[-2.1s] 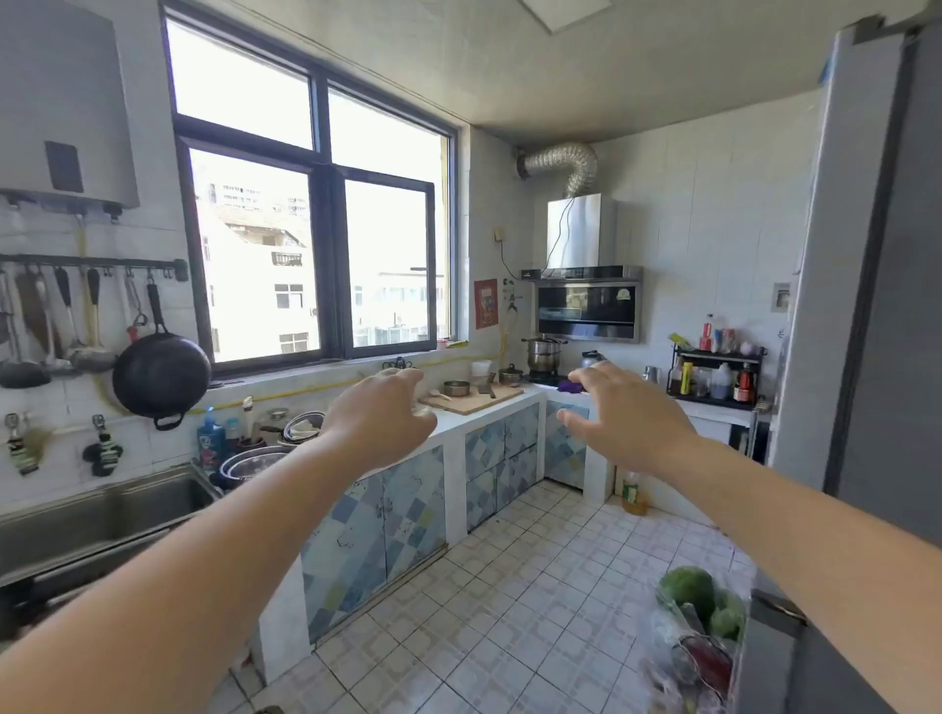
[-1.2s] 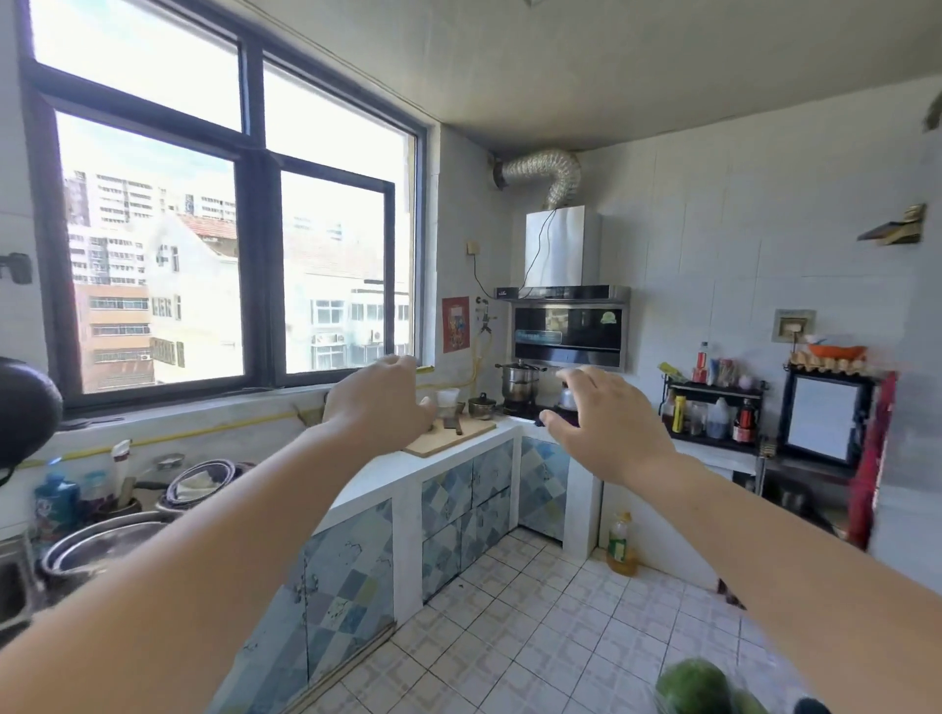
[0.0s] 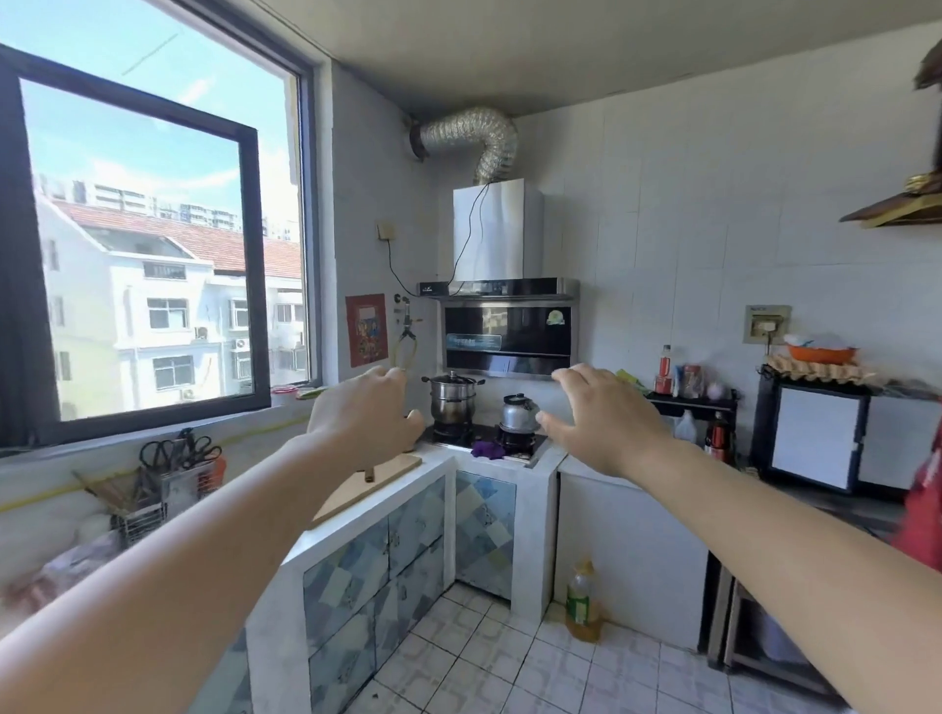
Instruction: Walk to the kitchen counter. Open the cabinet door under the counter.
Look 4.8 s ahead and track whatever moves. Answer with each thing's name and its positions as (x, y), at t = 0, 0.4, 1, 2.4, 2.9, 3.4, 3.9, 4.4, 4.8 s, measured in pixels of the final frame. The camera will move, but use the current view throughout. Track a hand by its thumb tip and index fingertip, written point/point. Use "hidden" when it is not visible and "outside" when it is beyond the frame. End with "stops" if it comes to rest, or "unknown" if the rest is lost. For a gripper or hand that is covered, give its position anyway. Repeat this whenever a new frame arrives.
left hand: (420, 402)/(403, 370) (474, 385)/(461, 368) (482, 359)/(475, 350) (413, 381)/(399, 376) (387, 398)/(377, 400) (390, 460)/(383, 467) (398, 509)/(396, 521) (392, 537)/(382, 547) (396, 538)/(386, 541)
right hand: (539, 407)/(553, 373) (555, 386)/(561, 361) (533, 358)/(541, 348) (442, 373)/(436, 366) (412, 389)/(405, 383) (414, 441)/(409, 443) (413, 501)/(412, 506) (399, 529)/(397, 533) (401, 532)/(397, 536)

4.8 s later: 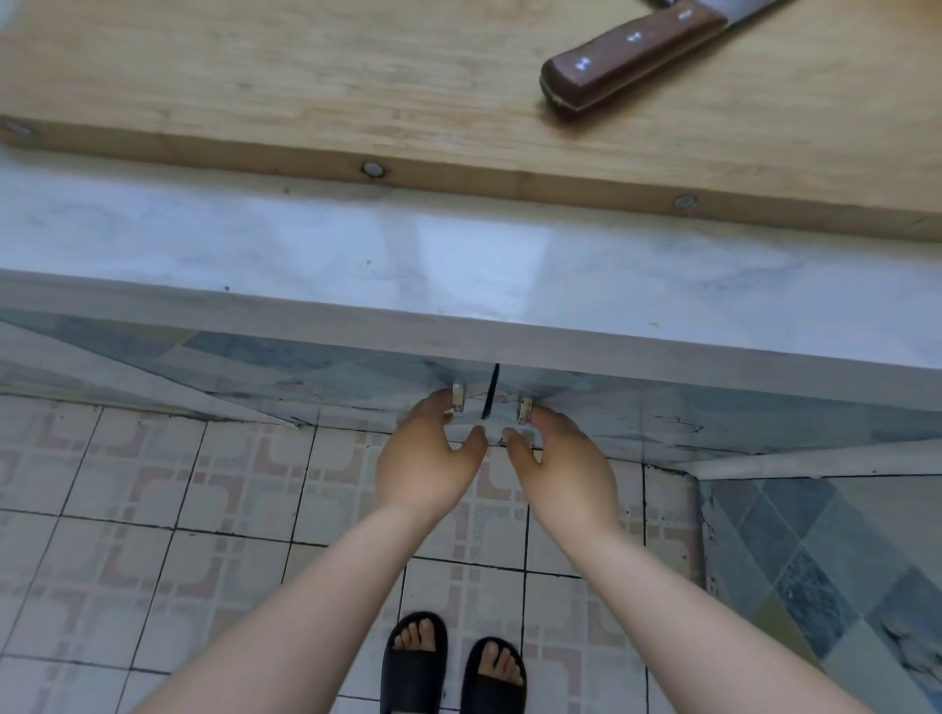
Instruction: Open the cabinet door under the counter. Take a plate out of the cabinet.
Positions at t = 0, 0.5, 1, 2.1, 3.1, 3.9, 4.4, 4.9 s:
blue patterned cabinet door (left-hinged): (280, 377) (266, 419) (205, 479) (98, 558) (108, 533) stops
blue patterned cabinet door (right-hinged): (704, 420) (706, 445) (756, 510) (804, 584) (804, 564) stops
left hand: (477, 421)/(460, 387) (465, 525)/(436, 476) (390, 668)/(367, 607) outside (228, 687)/(208, 609) (351, 400)/(321, 378) (354, 341)/(333, 328) (350, 350)/(336, 325)
right hand: (512, 424)/(520, 402) (519, 506)/(526, 485) (543, 670)/(569, 634) outside (410, 677)/(469, 597) (438, 383)/(467, 347) (421, 338)/(435, 314) (425, 337)/(430, 314)

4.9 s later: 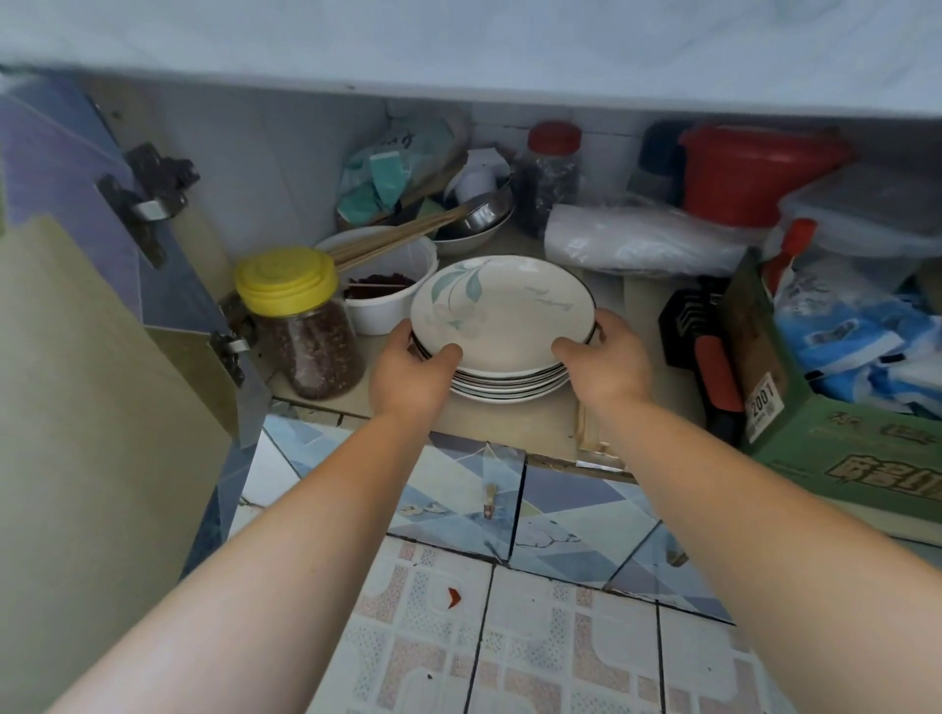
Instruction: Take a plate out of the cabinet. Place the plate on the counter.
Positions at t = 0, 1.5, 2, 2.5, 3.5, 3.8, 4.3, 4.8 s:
white plate with green leaf pattern: (502, 314) (483, 419) hidden hidden hidden hidden outside outside
left hand: (455, 345)/(438, 320) (309, 574)/(294, 402) unknown
right hand: (557, 341)/(564, 316) (693, 591)/(720, 414) unknown

